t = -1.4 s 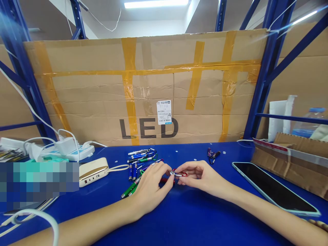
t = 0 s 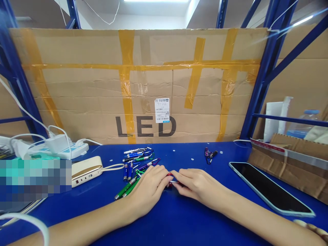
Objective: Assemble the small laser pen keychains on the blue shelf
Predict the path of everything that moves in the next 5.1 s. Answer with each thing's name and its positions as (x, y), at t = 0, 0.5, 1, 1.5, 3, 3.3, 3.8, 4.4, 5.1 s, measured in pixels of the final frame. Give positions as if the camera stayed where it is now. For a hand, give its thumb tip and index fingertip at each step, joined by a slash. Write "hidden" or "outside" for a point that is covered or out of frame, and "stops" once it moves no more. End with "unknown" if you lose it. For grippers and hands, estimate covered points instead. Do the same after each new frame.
red laser pen: (169, 178) (168, 173) (171, 175) (167, 180) (168, 176) (168, 178) (171, 185) (169, 180) (160, 173)
red carabiner clip with end cap: (172, 176) (173, 168) (171, 168) (187, 163) (192, 172) (191, 172) hidden hidden (184, 170)
left hand: (170, 174)/(167, 186) (171, 176)/(170, 182) (173, 178)/(171, 184) (168, 171)/(167, 180) (170, 177)/(171, 177) (170, 178)/(172, 179) (173, 186)/(173, 190) (172, 179)/(173, 184) (169, 172)/(163, 178)
right hand: (175, 182)/(172, 182) (178, 174)/(172, 177) (177, 173)/(170, 173) (187, 165)/(188, 168) (177, 172)/(175, 174) (175, 173)/(174, 176) (179, 182)/(181, 190) (173, 177)/(179, 193) (184, 172)/(184, 172)

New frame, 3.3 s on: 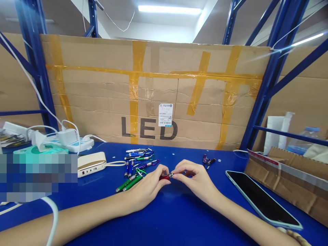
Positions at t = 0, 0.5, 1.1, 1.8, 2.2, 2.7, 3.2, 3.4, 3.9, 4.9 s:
red laser pen: (166, 177) (168, 184) (166, 179) (159, 172) (160, 171) (159, 169) (157, 168) (157, 169) (161, 178) (160, 174)
red carabiner clip with end cap: (187, 174) hidden hidden (181, 173) (178, 177) (169, 178) (167, 176) (167, 176) (166, 167) hidden
left hand: (167, 177)/(169, 179) (170, 185)/(169, 189) (169, 179)/(169, 184) (167, 172)/(161, 178) (168, 173)/(161, 177) (164, 172)/(163, 173) (161, 169)/(159, 172) (162, 169)/(159, 173) (161, 182)/(157, 183) (161, 178)/(162, 176)
right hand: (172, 173)/(171, 176) (175, 182)/(177, 189) (170, 176)/(175, 192) (181, 174)/(181, 174) (179, 181)/(178, 181) (167, 183)/(166, 182) (163, 178)/(160, 181) (164, 176)/(162, 183) (170, 169)/(164, 168) (166, 174)/(163, 156)

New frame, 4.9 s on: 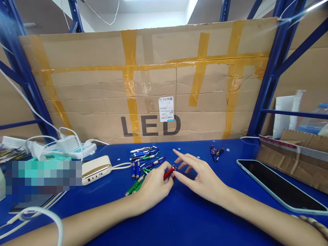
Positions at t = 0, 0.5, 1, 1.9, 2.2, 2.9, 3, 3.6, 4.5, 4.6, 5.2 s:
red laser pen: (169, 173) (169, 176) (176, 173) (178, 176) (178, 174) (180, 176) (180, 174) (178, 177) (178, 176) (179, 176) (175, 180)
left hand: (170, 177)/(172, 175) (170, 178)/(169, 166) (174, 168)/(174, 168) (163, 158)/(168, 163) (161, 157)/(167, 163) (163, 157)/(167, 163) (163, 157)/(167, 163) (164, 158)/(168, 164) (164, 159)/(168, 165) (164, 159)/(168, 165) (173, 166)/(173, 168)
right hand: (176, 172)/(169, 153) (174, 176)/(169, 175) (175, 171)/(174, 183) (175, 176)/(174, 183) (176, 173)/(176, 183) (174, 180)/(178, 187) (174, 179)/(179, 185) (174, 180)/(174, 184) (174, 179)/(173, 183) (175, 177)/(172, 181) (176, 175)/(170, 181)

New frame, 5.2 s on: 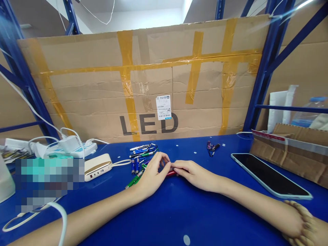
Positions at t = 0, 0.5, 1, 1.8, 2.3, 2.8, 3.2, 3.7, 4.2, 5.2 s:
red laser pen: (172, 173) (168, 165) (163, 159) hidden hidden hidden hidden (164, 162) stops
black laser pen: (216, 147) (216, 147) (205, 152) (176, 167) (181, 172) (181, 169) (180, 169) (182, 158) (179, 162) (178, 171)
left hand: (169, 161)/(170, 163) (167, 169)/(173, 169) (162, 171)/(171, 170) (169, 158)/(169, 168) (176, 167)/(174, 181) (172, 164)/(172, 177) (172, 164)/(170, 177) (166, 170)/(159, 156) (157, 150)/(163, 146) (155, 154)/(169, 152)
right hand: (172, 169)/(167, 175) (188, 154)/(195, 145) (207, 150)/(208, 150) (180, 169)/(170, 167) (181, 172)/(169, 166) (173, 172)/(166, 165) (172, 173)/(169, 172) (176, 157)/(184, 167) (174, 162)/(187, 170) (170, 173)/(183, 181)

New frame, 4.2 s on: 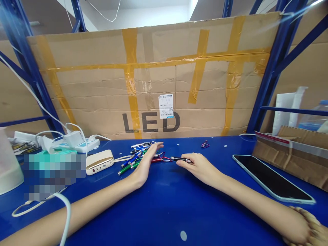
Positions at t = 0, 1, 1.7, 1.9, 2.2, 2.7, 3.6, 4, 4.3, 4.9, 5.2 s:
black laser pen: (180, 159) (178, 168) (176, 168) (177, 168) (177, 168) (177, 170) (177, 172) (177, 169) (176, 168) (169, 169) (166, 162)
left hand: (158, 147)/(164, 143) (156, 151)/(170, 150) (156, 152)/(170, 150) (156, 151)/(171, 151) (157, 152)/(170, 151) (157, 152)/(170, 152) (157, 153)/(171, 153) (157, 154)/(171, 154) (157, 153)/(171, 154) (175, 168)/(178, 161) (157, 169)/(171, 160)
right hand: (175, 160)/(187, 169) (170, 171)/(183, 178) (171, 171)/(174, 176) (170, 173)/(176, 177) (170, 172)/(175, 177) (170, 173)/(174, 177) (170, 177)/(183, 181) (171, 171)/(179, 179) (172, 168)/(174, 175) (175, 169)/(167, 170) (184, 155)/(183, 147)

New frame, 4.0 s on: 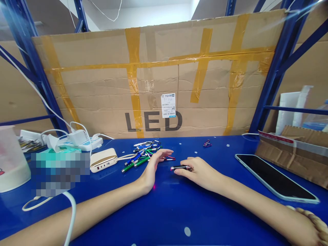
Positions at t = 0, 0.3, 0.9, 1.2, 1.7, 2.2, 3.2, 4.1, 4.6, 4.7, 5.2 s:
black laser pen: (180, 167) (179, 167) (172, 167) (169, 161) hidden hidden hidden hidden hidden hidden hidden
purple laser pen: (207, 144) (207, 144) (207, 144) (207, 144) (201, 144) (181, 164) (177, 165) (176, 170) (178, 166) stops
left hand: (160, 152)/(173, 153) (160, 152)/(173, 152) (177, 167)/(180, 160) (160, 168)/(173, 159) (174, 172)/(182, 177) (172, 167)/(179, 163) (175, 167)/(176, 166) (177, 172)/(172, 173) (176, 170)/(173, 171) stops
right hand: (173, 169)/(182, 177) (175, 167)/(176, 174) (177, 167)/(170, 168) (186, 154)/(185, 146) (195, 148)/(196, 149) (182, 168)/(175, 162) (180, 166)/(179, 164) (181, 171)/(179, 169) (182, 168)/(179, 164) (181, 167)/(178, 164) (180, 168)/(176, 165)

